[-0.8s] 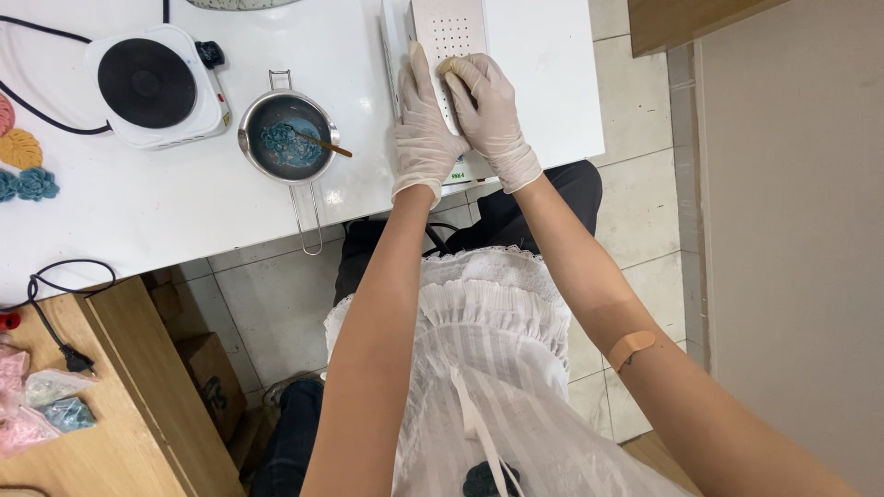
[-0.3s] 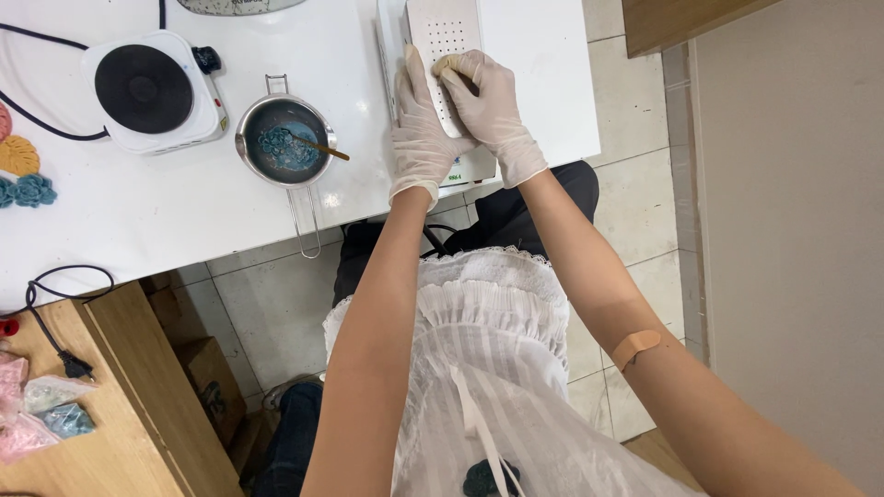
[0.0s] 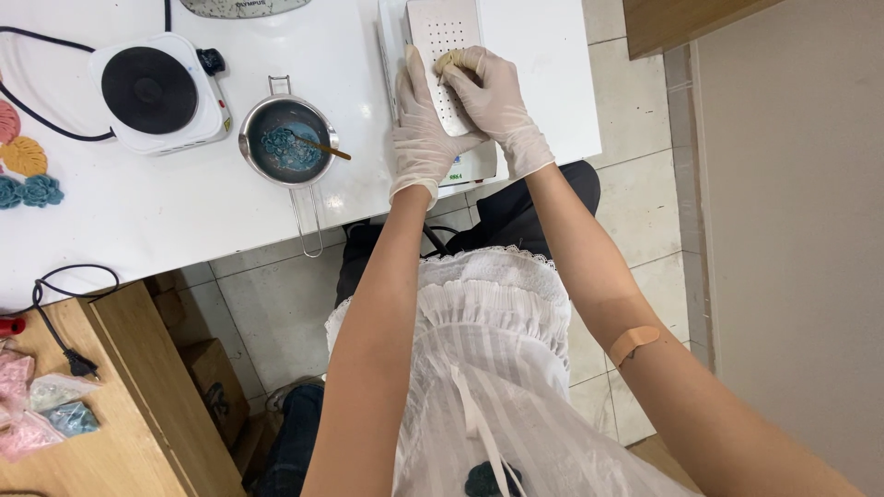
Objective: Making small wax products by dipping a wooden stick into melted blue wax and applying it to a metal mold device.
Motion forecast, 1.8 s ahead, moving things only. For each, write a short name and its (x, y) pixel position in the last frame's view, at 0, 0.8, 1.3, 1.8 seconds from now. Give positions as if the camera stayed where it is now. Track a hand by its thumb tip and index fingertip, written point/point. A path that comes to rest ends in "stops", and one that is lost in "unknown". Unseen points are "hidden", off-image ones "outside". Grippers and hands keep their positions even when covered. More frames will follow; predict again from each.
left hand: (493, 140)/(410, 48) (475, 129)/(412, 44) (469, 117)/(409, 47) (489, 135)/(408, 44)

